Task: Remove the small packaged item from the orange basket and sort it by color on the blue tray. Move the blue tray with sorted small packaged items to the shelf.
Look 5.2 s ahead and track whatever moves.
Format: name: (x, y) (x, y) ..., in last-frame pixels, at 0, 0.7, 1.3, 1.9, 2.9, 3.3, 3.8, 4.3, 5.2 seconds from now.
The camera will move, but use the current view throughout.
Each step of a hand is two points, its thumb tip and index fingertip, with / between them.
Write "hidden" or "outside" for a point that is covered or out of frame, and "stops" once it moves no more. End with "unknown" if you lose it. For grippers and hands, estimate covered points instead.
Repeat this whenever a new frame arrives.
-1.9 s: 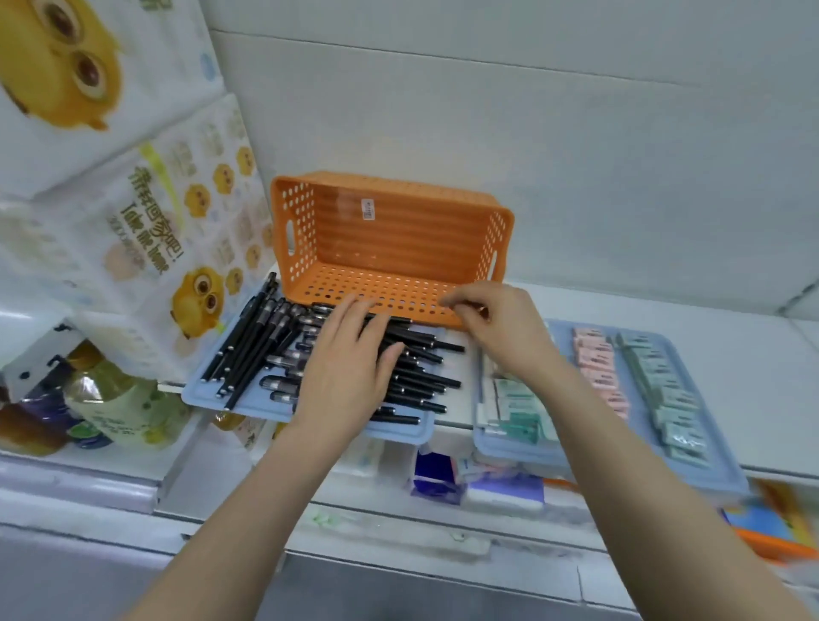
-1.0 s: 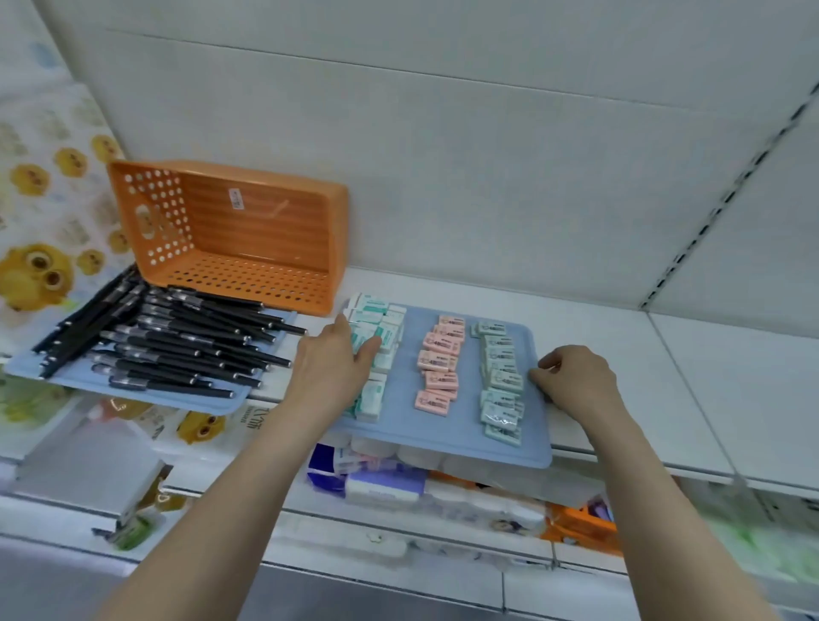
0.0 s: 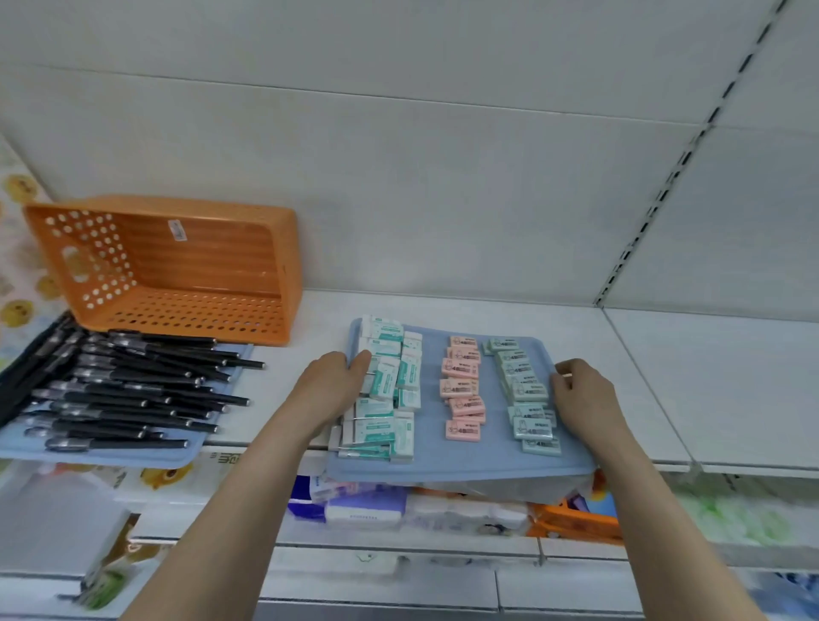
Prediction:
blue tray of packaged erasers: (458, 399) (467, 383) (587, 444) outside outside outside outside outside outside
left hand: (365, 347)/(357, 381) (383, 320)/(384, 345) (505, 348)/(513, 367) (723, 413)/(719, 439) outside outside outside outside outside
right hand: (558, 373)/(557, 372) (577, 375)/(577, 370) (750, 497)/(743, 486) outside outside outside outside outside outside

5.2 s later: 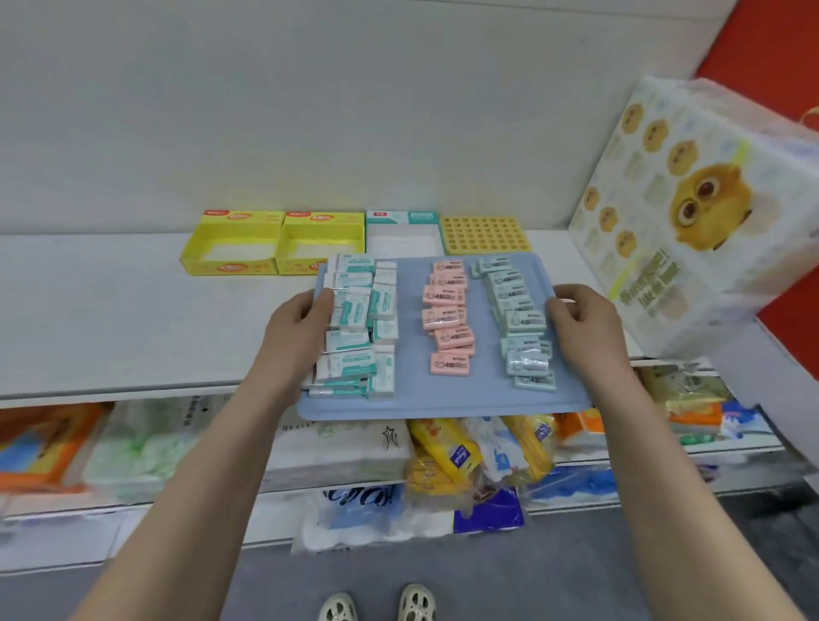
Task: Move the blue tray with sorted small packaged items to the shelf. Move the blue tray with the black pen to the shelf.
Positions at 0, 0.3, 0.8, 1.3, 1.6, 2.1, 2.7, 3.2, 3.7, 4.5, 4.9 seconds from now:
blue tray of packaged erasers: (440, 333) (371, 322) (141, 297) (88, 308) (84, 316) (78, 304) (27, 307) (76, 294) (71, 294) stops
left hand: (329, 288)/(347, 298) (232, 294)/(259, 311) outside outside outside outside outside outside outside outside outside
right hand: (553, 297)/(546, 292) (473, 266)/(465, 259) (227, 207)/(217, 199) (123, 205)/(114, 206) (115, 217)/(106, 222) (119, 205)/(109, 209) (147, 249)/(154, 249) (189, 275)/(191, 279) (189, 278)/(191, 279) outside/(11, 236) outside

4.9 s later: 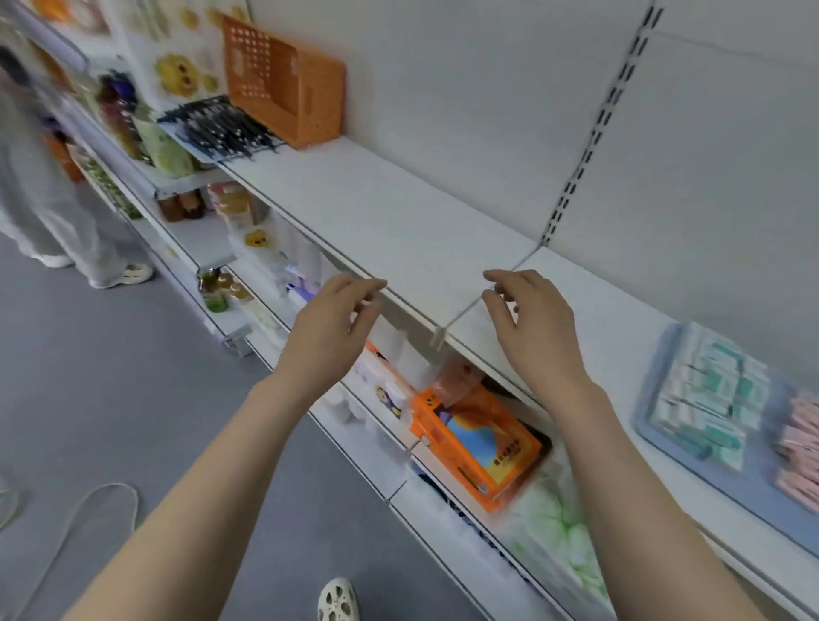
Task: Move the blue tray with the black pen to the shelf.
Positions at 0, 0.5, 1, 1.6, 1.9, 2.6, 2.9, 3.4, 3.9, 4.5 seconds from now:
blue tray of black pens: (220, 129) (220, 129) (220, 129) (225, 137) (224, 139) (242, 162) (237, 160) (236, 163) (226, 180) (212, 172)
orange plastic basket: (284, 85) (284, 85) (284, 85) (284, 85) (284, 85) (316, 108) (314, 102) (314, 100) (326, 120) (326, 120)
left hand: (374, 303)/(385, 283) (241, 201)/(247, 185) (197, 109)/(200, 97) (198, 101)/(196, 100) (199, 112)/(195, 114) (202, 116)/(199, 113) (197, 108)/(196, 123) (178, 119)/(189, 121) (168, 132)/(182, 131) (165, 131)/(182, 128)
right hand: (493, 293)/(486, 276) (328, 198)/(327, 190) (282, 138)/(285, 136) (275, 143)/(275, 149) (277, 145)/(275, 157) (307, 131)/(326, 138) (300, 102)/(305, 117) (291, 104)/(290, 116) (303, 134)/(314, 149) (282, 167)/(290, 165)

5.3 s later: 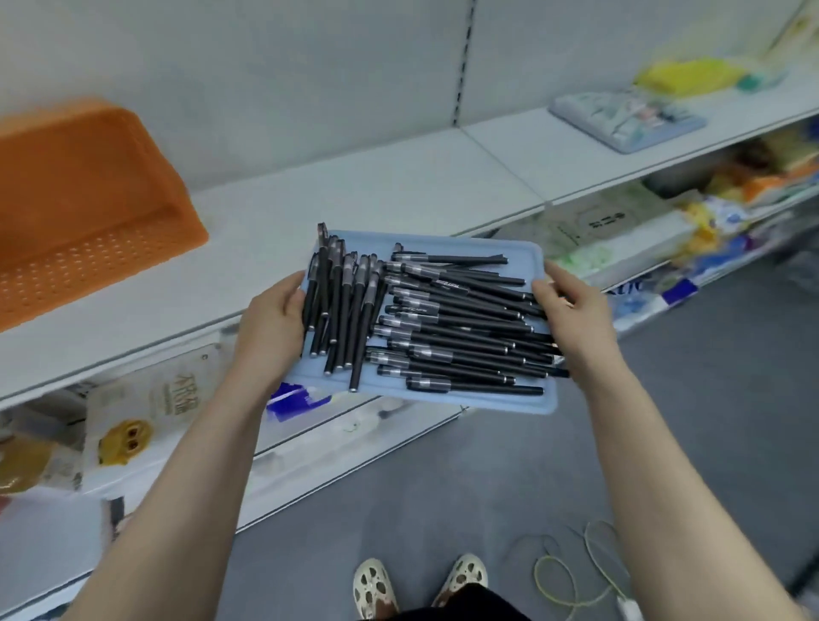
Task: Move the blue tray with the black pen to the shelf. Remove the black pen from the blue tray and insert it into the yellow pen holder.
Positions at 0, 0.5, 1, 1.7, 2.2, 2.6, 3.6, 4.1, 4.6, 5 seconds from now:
blue tray of black pens: (422, 320) (635, 306) (720, 240) (780, 150) (798, 107) (792, 113) (787, 123) (785, 107) stops
left hand: (296, 288)/(319, 274) (542, 248)/(555, 235) (647, 175)/(664, 168) (726, 102)/(716, 95) (750, 70)/(748, 62) (765, 88)/(750, 86) (771, 110)/(751, 107) (764, 100)/(745, 100) (756, 94)/(741, 87) (756, 76)/(757, 71)
right hand: (535, 283)/(532, 259) (779, 295)/(774, 277) outside outside outside outside (779, 69)/(767, 69) (786, 62)/(774, 58) (796, 64)/(787, 73) (798, 75)/(777, 77)

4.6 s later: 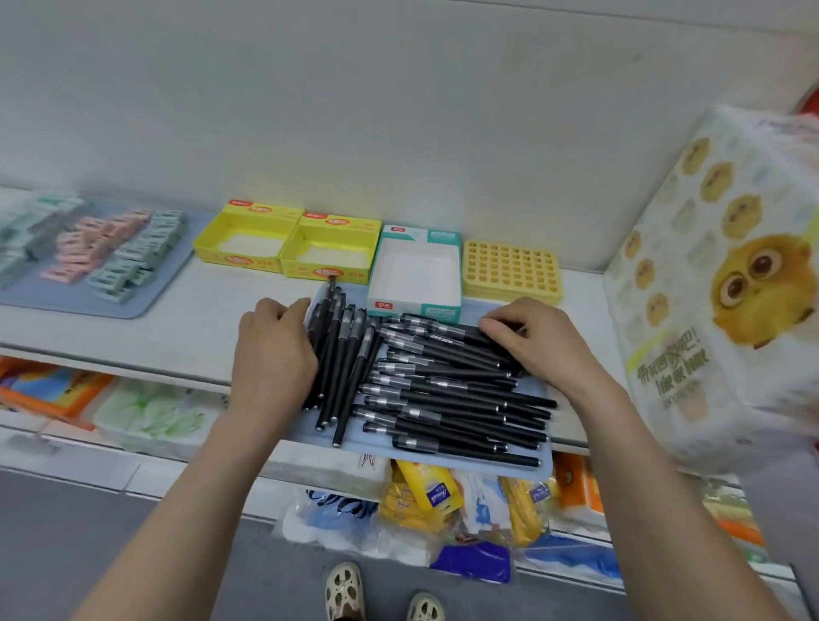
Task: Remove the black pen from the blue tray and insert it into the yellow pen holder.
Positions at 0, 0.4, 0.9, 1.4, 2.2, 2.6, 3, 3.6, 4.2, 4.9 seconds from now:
bunch of black pens: hidden (443, 335) (441, 333) (469, 308) (443, 249) (425, 219) (396, 208) (436, 197) (415, 203) (431, 204)
black pen: hidden hidden hidden hidden hidden (450, 196) (501, 188) (484, 204) stops
black pen: hidden hidden hidden hidden hidden hidden hidden (471, 208) (497, 207) (497, 205)
left hand: (287, 329)/(300, 304) (388, 302)/(402, 294) (377, 297)/(397, 286) (376, 283)/(395, 265) (468, 210)/(469, 223) (446, 186)/(444, 194) (418, 172)/(415, 174) (464, 171)/(466, 172) (424, 172)/(427, 178) (452, 181)/(460, 168)
right hand: (484, 319)/(478, 328) (446, 341)/(443, 325) (426, 353)/(441, 339) (474, 331)/(477, 325) (418, 274)/(423, 280) (462, 221)/(450, 234) (486, 207)/(486, 201) (463, 210)/(460, 203) (493, 213)/(499, 228) (532, 187)/(527, 195)

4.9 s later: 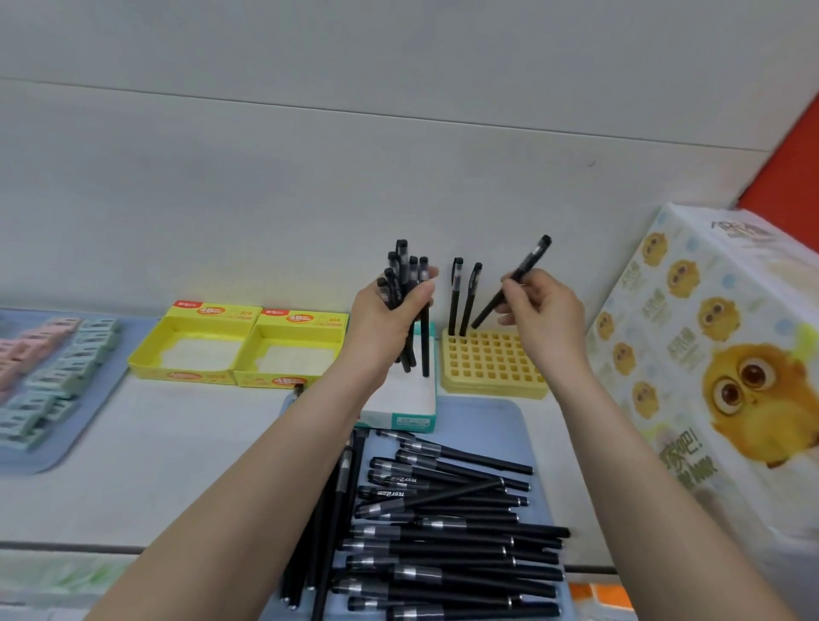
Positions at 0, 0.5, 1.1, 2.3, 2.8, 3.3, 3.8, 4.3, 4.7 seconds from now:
bunch of black pens: (406, 307) (378, 307) (426, 295) (421, 301) (418, 310) (435, 304) (417, 314) (429, 296) (429, 318)
black pen: (512, 282) (493, 291) (487, 301) stops
black pen: hidden (415, 321) (469, 318) (498, 302) stops
black pen: hidden hidden hidden (458, 312) (535, 297) (519, 303) stops
black pen: hidden hidden hidden hidden hidden (451, 286) (548, 300) (531, 305) (531, 305)
left hand: (427, 283)/(434, 269) (394, 286)/(401, 273) (450, 281)/(455, 271) (450, 283)/(452, 266) (446, 282)/(432, 267) (457, 273)/(477, 273) (442, 276)/(452, 263) (457, 285)/(476, 275) (457, 281)/(446, 275)
right hand: (506, 282)/(502, 288) (493, 288)/(494, 308) (474, 302)/(477, 306) (493, 314)/(501, 316) (522, 303)/(522, 299) (485, 318)/(487, 305) (538, 307)/(540, 312) (509, 316)/(507, 303) (558, 307)/(550, 316)

